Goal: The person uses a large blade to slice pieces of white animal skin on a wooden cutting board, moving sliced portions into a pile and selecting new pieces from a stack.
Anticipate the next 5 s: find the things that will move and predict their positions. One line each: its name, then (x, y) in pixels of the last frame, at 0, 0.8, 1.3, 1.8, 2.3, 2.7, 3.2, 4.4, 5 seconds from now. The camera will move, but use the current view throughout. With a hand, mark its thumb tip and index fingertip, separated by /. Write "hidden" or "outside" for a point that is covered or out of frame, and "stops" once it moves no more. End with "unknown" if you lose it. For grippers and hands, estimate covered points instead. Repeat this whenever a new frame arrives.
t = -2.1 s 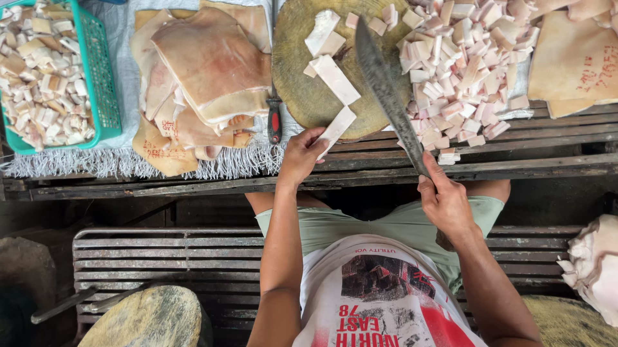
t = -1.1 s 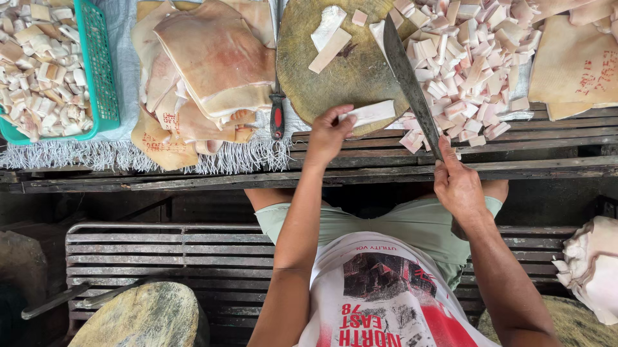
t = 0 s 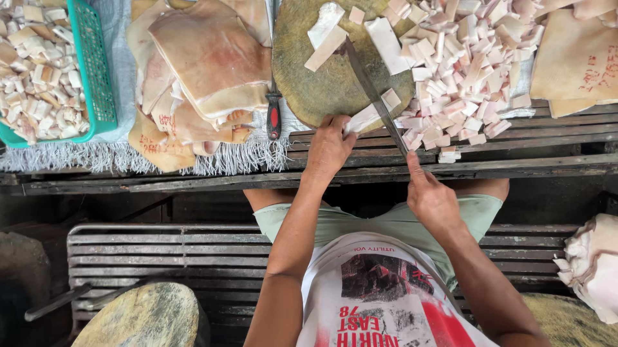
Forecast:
large machete-style knife: (382, 111) (438, 89) (447, 93) (439, 95) (387, 127) (410, 99) (398, 115) (439, 88) (432, 93)
wide white skin strip: (388, 45) (388, 45) (388, 45) (387, 53) (325, 90) (369, 115) stops
left hand: (353, 135)/(347, 121) (366, 125)/(357, 113) (355, 74)/(366, 57) (371, 59)/(380, 30) (313, 96)/(314, 84) (358, 136)/(355, 108) (349, 141)/(352, 120) (363, 137)/(361, 120) (367, 138)/(359, 125)
right hand: (414, 184)/(413, 151) (437, 183)/(454, 154) (451, 165)/(464, 134) (446, 171)/(460, 141) (417, 182)/(417, 154) (435, 169)/(438, 137) (426, 184)/(426, 149) (448, 180)/(463, 151) (433, 186)/(446, 157)

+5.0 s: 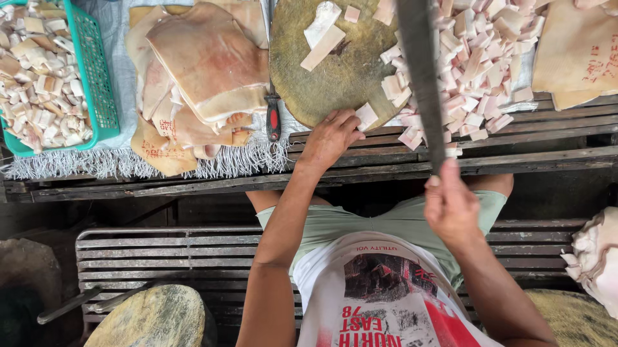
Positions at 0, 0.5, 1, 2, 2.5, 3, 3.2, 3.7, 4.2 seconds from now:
large machete-style knife: (427, 92) (394, 128) (408, 95) (437, 88) (433, 91) (396, 111) (380, 141) (410, 105) (376, 108)
pinkish-tan skin strip: (323, 47) (323, 47) (340, 64) (362, 115) (358, 119) (364, 112) (364, 112) hidden hidden
irregular white skin strip: (322, 23) (322, 23) (322, 23) (322, 23) (322, 23) (322, 23) (322, 23) (352, 69) (357, 115)
left hand: (364, 138)/(356, 124) (311, 76)/(303, 59) (326, 74)/(328, 68) (357, 126)/(349, 111) (357, 130)/(346, 112) (310, 63)/(303, 49) (330, 38)/(303, 15) (341, 77)/(341, 68) (349, 117)/(348, 108)
right hand: (431, 184)/(443, 154) (428, 194)/(429, 161) (435, 154)/(435, 125) (442, 177)/(457, 146) (440, 182)/(455, 156) (425, 193)/(431, 160) (419, 200)/(418, 169) (433, 171)/(438, 141) (409, 172)/(409, 140)

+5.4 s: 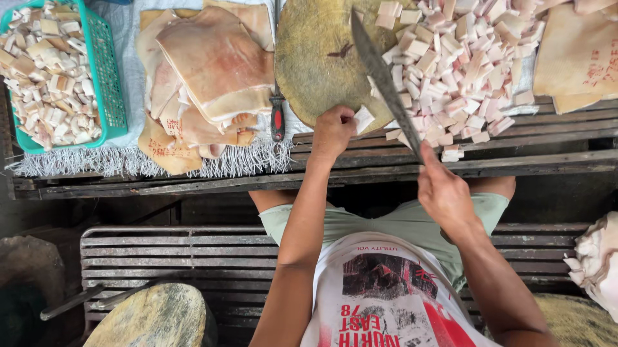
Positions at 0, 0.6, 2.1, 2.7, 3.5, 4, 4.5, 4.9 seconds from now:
large machete-style knife: (394, 101) (392, 109) (397, 79) (380, 92) (436, 86) (459, 90) (437, 91) (415, 96)
large skin sheet, tan with white underside: (217, 62) (217, 62) (217, 62) (325, 39) (343, 41) (382, 67) (376, 66) (359, 65)
left hand: (356, 119)/(351, 114) (353, 124)/(352, 115) (348, 87)/(348, 67) (321, 64)/(291, 46) (383, 61)/(384, 44) (360, 82)/(350, 51) (348, 93)/(349, 70) (343, 87)/(306, 71)
right hand: (423, 174)/(426, 143) (421, 178)/(428, 148) (404, 132)/(413, 99) (389, 142)/(397, 113) (430, 147)/(448, 116) (450, 153)/(467, 121) (436, 153)/(450, 124) (427, 163)/(437, 135)

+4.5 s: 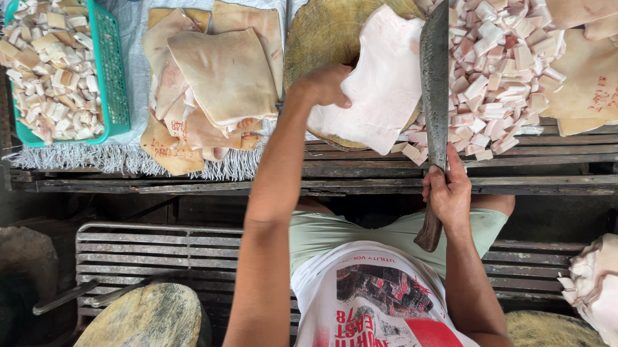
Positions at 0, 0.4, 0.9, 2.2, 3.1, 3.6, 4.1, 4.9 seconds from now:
large machete-style knife: (436, 111) (415, 115) (411, 125) (416, 109) (372, 118) (430, 97) (410, 110) (460, 112)
large skin sheet, tan with white underside: (379, 85) (362, 83) (356, 85) (353, 108) (329, 135) (330, 139) (321, 108) (365, 59)
white half sheet of skin: hidden hidden hidden hidden (383, 100) (383, 100) (383, 100) (418, 94)
left hand: (350, 109)/(352, 86) (346, 103)/(310, 86) (358, 121)/(334, 125) (341, 140)/(314, 117) (337, 155)/(319, 131) (337, 157)/(322, 135) (313, 123)/(301, 95) (382, 82)/(370, 81)
right hand: (435, 171)/(448, 144) (425, 180)/(436, 154) (422, 185)/(432, 160) (435, 181)/(446, 158) (402, 182)/(403, 157) (424, 167)/(446, 152) (424, 180)/(434, 150) (446, 178)/(468, 150)

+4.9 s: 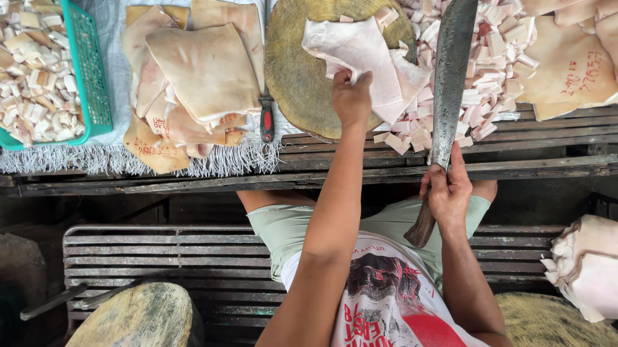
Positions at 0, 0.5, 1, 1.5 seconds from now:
large machete-style knife: (447, 101) (386, 100) (437, 65) (416, 77)
large skin sheet, tan with white underside: (350, 50) (306, 84) (329, 46) (316, 3)
white half sheet of skin: (404, 85) (306, 122) (303, 85) (271, 35)
left hand: (368, 74)/(355, 73) (302, 65)/(285, 61) (315, 40)/(306, 22) (345, 44)/(350, 37)
right hand: (435, 168)/(456, 140) (406, 159)/(410, 130) (441, 124)/(452, 91) (420, 141)/(433, 110)

